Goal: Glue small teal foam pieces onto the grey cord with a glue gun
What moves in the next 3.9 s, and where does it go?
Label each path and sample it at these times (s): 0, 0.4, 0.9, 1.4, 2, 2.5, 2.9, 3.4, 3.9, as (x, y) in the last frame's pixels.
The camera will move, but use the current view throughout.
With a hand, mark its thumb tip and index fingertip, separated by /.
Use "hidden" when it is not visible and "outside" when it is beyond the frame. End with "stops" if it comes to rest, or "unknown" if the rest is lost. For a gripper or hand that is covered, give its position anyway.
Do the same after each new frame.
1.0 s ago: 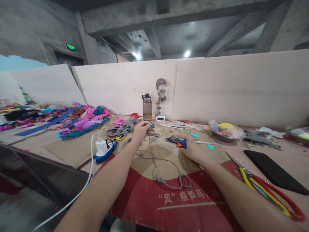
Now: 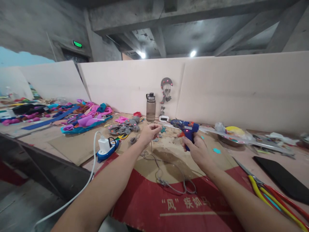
blue glue gun: (188, 129) (184, 131) stops

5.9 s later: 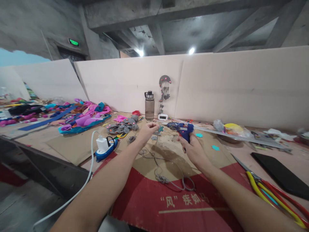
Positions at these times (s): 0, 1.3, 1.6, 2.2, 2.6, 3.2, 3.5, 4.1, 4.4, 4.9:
blue glue gun: (184, 130) (195, 140) hidden hidden hidden hidden hidden hidden hidden hidden
grey cord: (165, 179) (175, 178) (177, 177) stops
small teal foam piece: (160, 130) (173, 135) (173, 136) (174, 136) (174, 137) (174, 136) (174, 136) (174, 138) stops
left hand: (161, 127)/(159, 129) (170, 135)/(172, 135) (174, 135)/(173, 136) (174, 134)/(174, 135) (174, 134)/(173, 136) (175, 133)/(172, 136) (175, 134)/(174, 136) stops
right hand: (181, 136)/(180, 135) (174, 138)/(177, 138) (177, 135)/(178, 137) (178, 134)/(179, 138) (178, 135)/(178, 139) (177, 136)/(179, 142) (177, 136)/(180, 142) (177, 136)/(180, 142) (176, 136)/(177, 138) (178, 136)/(179, 140)

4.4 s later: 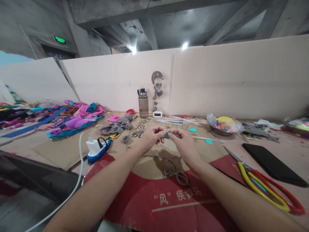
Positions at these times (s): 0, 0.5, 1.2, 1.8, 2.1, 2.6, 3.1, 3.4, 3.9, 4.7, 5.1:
left hand: (167, 132)/(167, 135) (165, 130)/(168, 134) (168, 133)/(166, 136) (166, 136)/(165, 136) (167, 133)/(165, 137) (165, 129)/(164, 134) (164, 126)/(163, 134) (168, 133)/(169, 136) stops

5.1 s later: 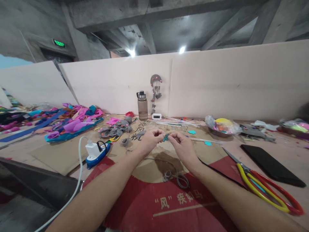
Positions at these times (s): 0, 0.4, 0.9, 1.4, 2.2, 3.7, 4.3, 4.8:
grey cord: (172, 176) (174, 173) (177, 164) (151, 157) stops
small teal foam piece: (166, 137) (157, 132) (138, 122) (148, 127) stops
left hand: (166, 135)/(165, 138) (158, 129)/(157, 132) (137, 120)/(135, 121) (148, 125)/(145, 128) stops
right hand: (169, 136)/(169, 140) (170, 136)/(170, 141) (173, 132)/(174, 137) (160, 155)/(161, 159) (160, 162)/(160, 161) stops

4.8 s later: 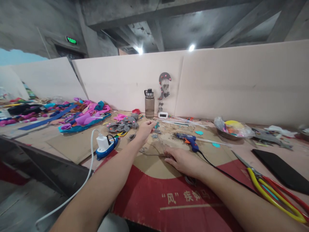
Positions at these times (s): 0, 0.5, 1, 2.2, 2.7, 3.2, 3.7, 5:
grey cord: (155, 154) (155, 154) (155, 154) (155, 154) (155, 154) (155, 154) (154, 155) (160, 162)
right hand: (166, 160)/(165, 158) (166, 160)/(165, 158) (166, 160)/(165, 158) (166, 159)/(165, 158) (166, 160)/(166, 158) (165, 154)/(167, 159) (166, 159)/(166, 162) (166, 152)/(168, 154)

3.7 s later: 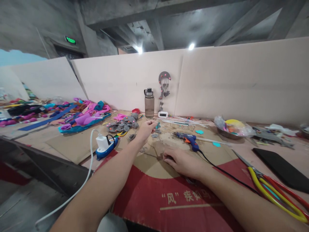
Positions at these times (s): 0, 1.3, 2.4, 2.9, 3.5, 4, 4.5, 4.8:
blue glue gun: (190, 139) (190, 139) (190, 139) (190, 139) (190, 139) (190, 139) (189, 135) (188, 133)
grey cord: (154, 155) (160, 162) (181, 158) (181, 157) (182, 162) (172, 159) (169, 158) (169, 158)
small teal foam piece: (158, 126) (159, 128) (165, 136) (165, 141) (163, 135) (157, 124) (155, 120) (155, 121)
left hand: (159, 122)/(156, 127) (161, 125)/(157, 128) (167, 132)/(165, 135) (168, 138)/(165, 140) (166, 132)/(163, 135) (158, 121)/(157, 124) (155, 118)/(153, 121) (155, 118)/(153, 122)
right hand: (166, 159)/(166, 162) (166, 152)/(168, 154) (175, 137)/(178, 140) (180, 134)/(182, 136) (175, 136)/(176, 144) (180, 135)/(180, 137) unknown

